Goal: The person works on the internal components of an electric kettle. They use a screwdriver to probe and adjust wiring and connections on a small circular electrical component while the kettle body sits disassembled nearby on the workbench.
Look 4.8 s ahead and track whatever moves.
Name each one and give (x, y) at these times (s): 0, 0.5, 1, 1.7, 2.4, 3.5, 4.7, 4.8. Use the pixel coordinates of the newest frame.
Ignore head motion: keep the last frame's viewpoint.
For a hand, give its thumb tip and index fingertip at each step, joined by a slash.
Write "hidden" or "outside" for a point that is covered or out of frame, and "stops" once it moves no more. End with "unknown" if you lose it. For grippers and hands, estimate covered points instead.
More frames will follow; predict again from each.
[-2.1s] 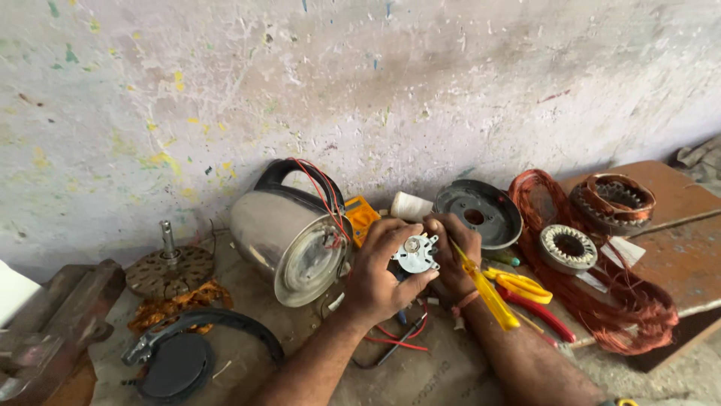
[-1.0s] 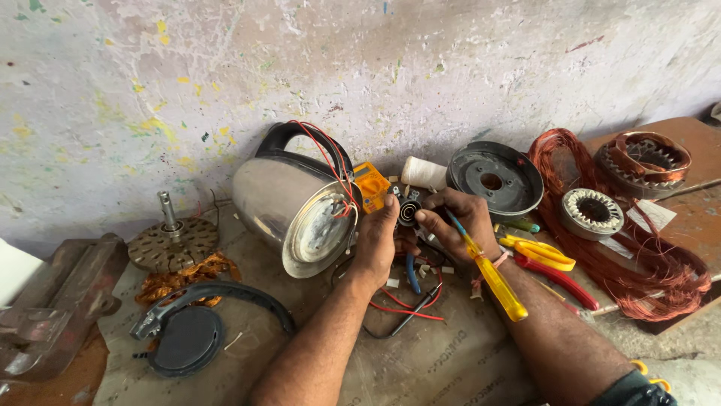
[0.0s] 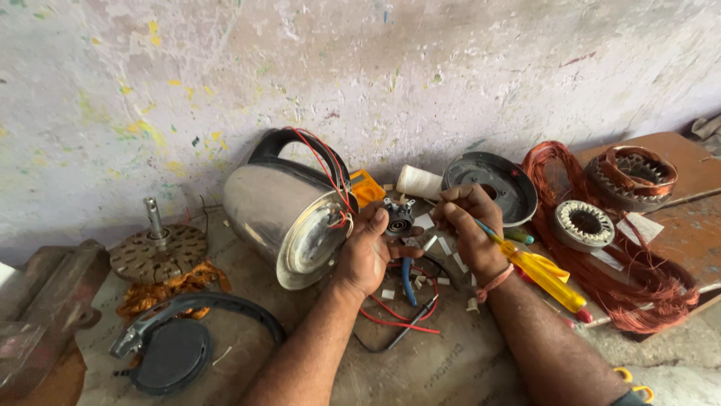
round black and metal kettle thermostat connector: (399, 218) (396, 218) (404, 219) (406, 221) (404, 222) (430, 234) (400, 246) (402, 249)
yellow-handled screwdriver: (527, 263) (549, 222) (532, 235) (540, 254) (521, 248) (468, 151) (528, 206) (528, 206)
left hand: (381, 211)/(398, 204) (394, 222)/(400, 207) (383, 213)/(403, 210) (390, 217)/(402, 210) (412, 235)/(406, 217) (432, 252)/(416, 219) (396, 249)/(400, 231) (397, 252)/(398, 228)
right hand: (453, 208)/(446, 198) (465, 199)/(442, 198) (435, 221)/(438, 220) (435, 212)/(442, 214) (424, 228)/(432, 225) (448, 197)/(441, 198) (454, 313)/(438, 298) (450, 321)/(428, 306)

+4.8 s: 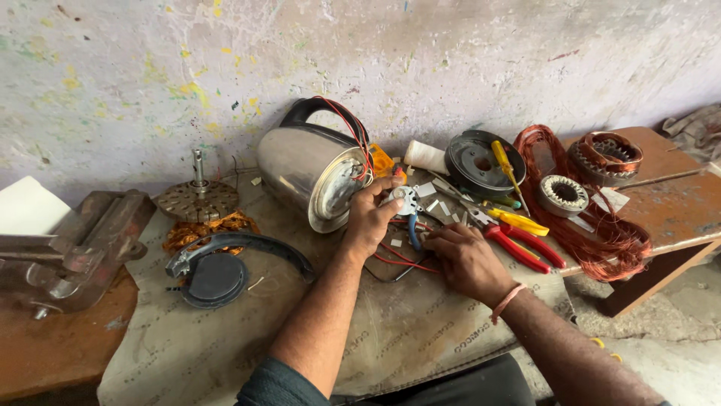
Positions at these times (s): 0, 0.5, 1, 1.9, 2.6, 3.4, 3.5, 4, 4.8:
black multimeter probe: (411, 267) (457, 232) (435, 215) (432, 212) (422, 222) (432, 230) (430, 230) (410, 225) (385, 218)
red multimeter probe: (425, 268) (425, 268) (425, 268) (425, 268) (425, 268) (425, 268) (425, 268) (431, 259) (440, 243)
right hand: (442, 257)/(425, 243) (485, 221)/(479, 218) (439, 201)/(431, 210) (441, 214)/(435, 195) (429, 227)/(428, 212) (425, 230)/(427, 217) (421, 226)/(422, 217) (410, 235)/(408, 211) (450, 264)/(439, 254)

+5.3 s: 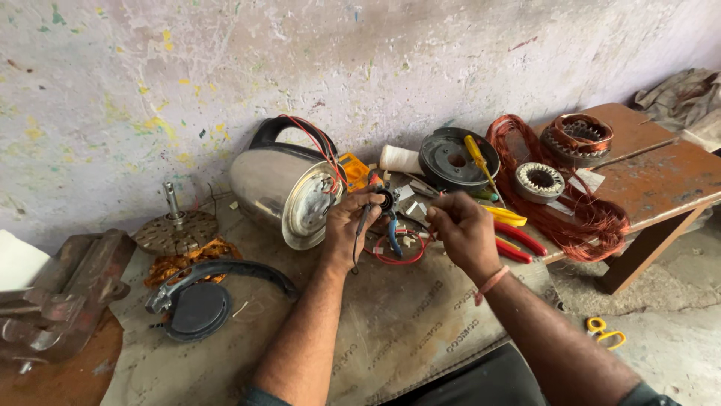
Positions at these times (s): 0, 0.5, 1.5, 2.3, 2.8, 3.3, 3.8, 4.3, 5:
round black and metal kettle thermostat connector: (382, 201) (384, 200) (392, 207) (410, 213) (410, 214) (412, 211) (410, 216) (410, 211) (417, 208)
orange digital multimeter: (355, 171) (355, 171) (355, 171) (355, 171) (345, 158) (337, 146) (353, 136) (356, 145) (356, 145)
black multimeter probe: (362, 220) (376, 227) (381, 231) (383, 229) hidden hidden hidden hidden (401, 233)
red multimeter probe: (433, 227) (422, 201) (421, 206) (446, 213) (468, 214) (470, 209) (468, 211) (444, 213) (437, 232)
left hand: (378, 209)/(379, 198) (383, 214)/(386, 204) (390, 220)/(394, 209) (370, 238)/(368, 227) (379, 166)/(364, 161) (372, 159)/(326, 138) (371, 144)/(329, 114) (367, 187)/(365, 176) (389, 231)/(390, 230)
right hand: (430, 211)/(431, 213) (419, 204)/(418, 201) (412, 212)/(411, 206) (431, 209)/(429, 213) (429, 211)/(428, 212) (427, 210)/(426, 211) (428, 212)/(427, 213) (426, 209)/(425, 210) (436, 205)/(435, 207)

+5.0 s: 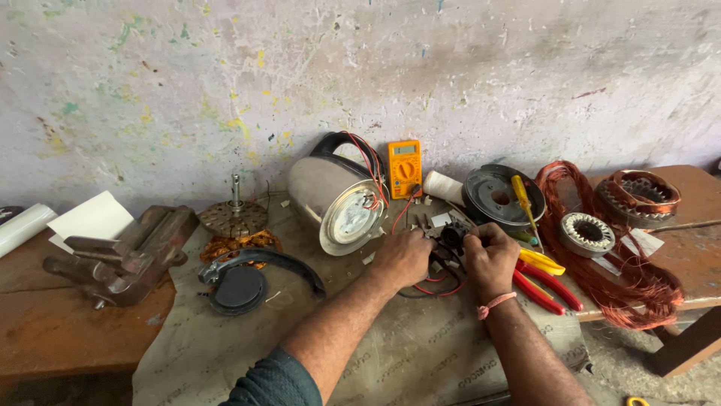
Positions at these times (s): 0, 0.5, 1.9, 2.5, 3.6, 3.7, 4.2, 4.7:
black multimeter probe: (434, 257) (428, 254) (414, 244) stops
left hand: (422, 253)/(423, 252) (415, 257)/(427, 244) (433, 241)/(432, 231) stops

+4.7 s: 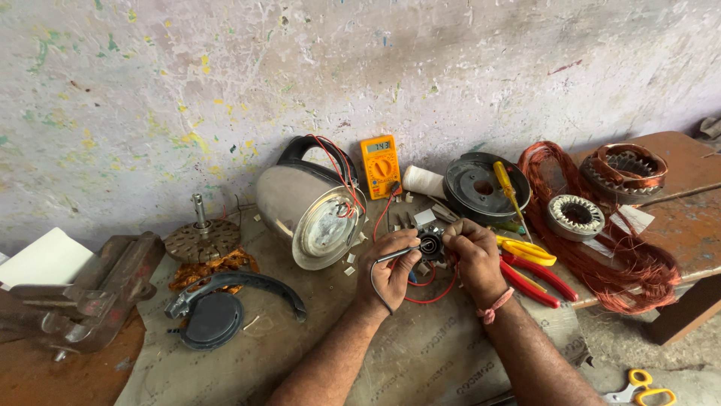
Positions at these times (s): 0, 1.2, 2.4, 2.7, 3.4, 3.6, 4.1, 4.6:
round black and metal kettle thermostat connector: (429, 244) (430, 244) (415, 236) (413, 235) (409, 238) stops
black multimeter probe: (394, 255) (393, 255) (386, 236) (386, 239) (392, 240) (391, 239) (385, 239) (391, 240)
red multimeter probe: (449, 254) (451, 254) (441, 256) (439, 256) (436, 260) stops
left hand: (418, 251)/(416, 240) (416, 251)/(416, 241) (409, 250)/(402, 230) stops
right hand: (449, 236)/(447, 241) (449, 236)/(448, 242) (437, 242)/(438, 242) (436, 238)/(438, 238) (429, 244)/(432, 238) (429, 245)/(428, 239) stops

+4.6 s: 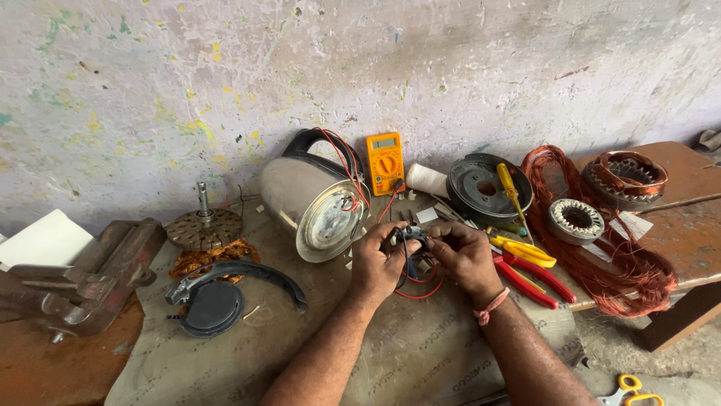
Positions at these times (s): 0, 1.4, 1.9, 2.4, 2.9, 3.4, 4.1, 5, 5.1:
round black and metal kettle thermostat connector: (410, 236) (431, 241) (431, 241) (430, 243) (450, 222) (430, 235) (358, 266) (354, 244) (349, 237)
black multimeter probe: (394, 237) (402, 255) (405, 259) (406, 259) (432, 237) (434, 244) (436, 252) stops
red multimeter probe: (435, 258) (453, 249) (451, 248) (449, 254) (461, 255) (446, 273) stops
left hand: (417, 243)/(405, 227) (420, 250)/(414, 241) (421, 250)/(419, 243) (420, 252)/(418, 246) (418, 262)/(434, 241) (432, 255)/(422, 227) (361, 293)/(345, 267) (310, 233)/(288, 203) (318, 230)/(297, 193)
right hand: (431, 242)/(429, 234) (446, 232)/(445, 235) (445, 233)/(446, 235) (444, 234)/(445, 237) (469, 221)/(467, 225) (453, 232)/(454, 232) (455, 226)/(467, 215) (348, 258)/(358, 234) (346, 252)/(357, 228)

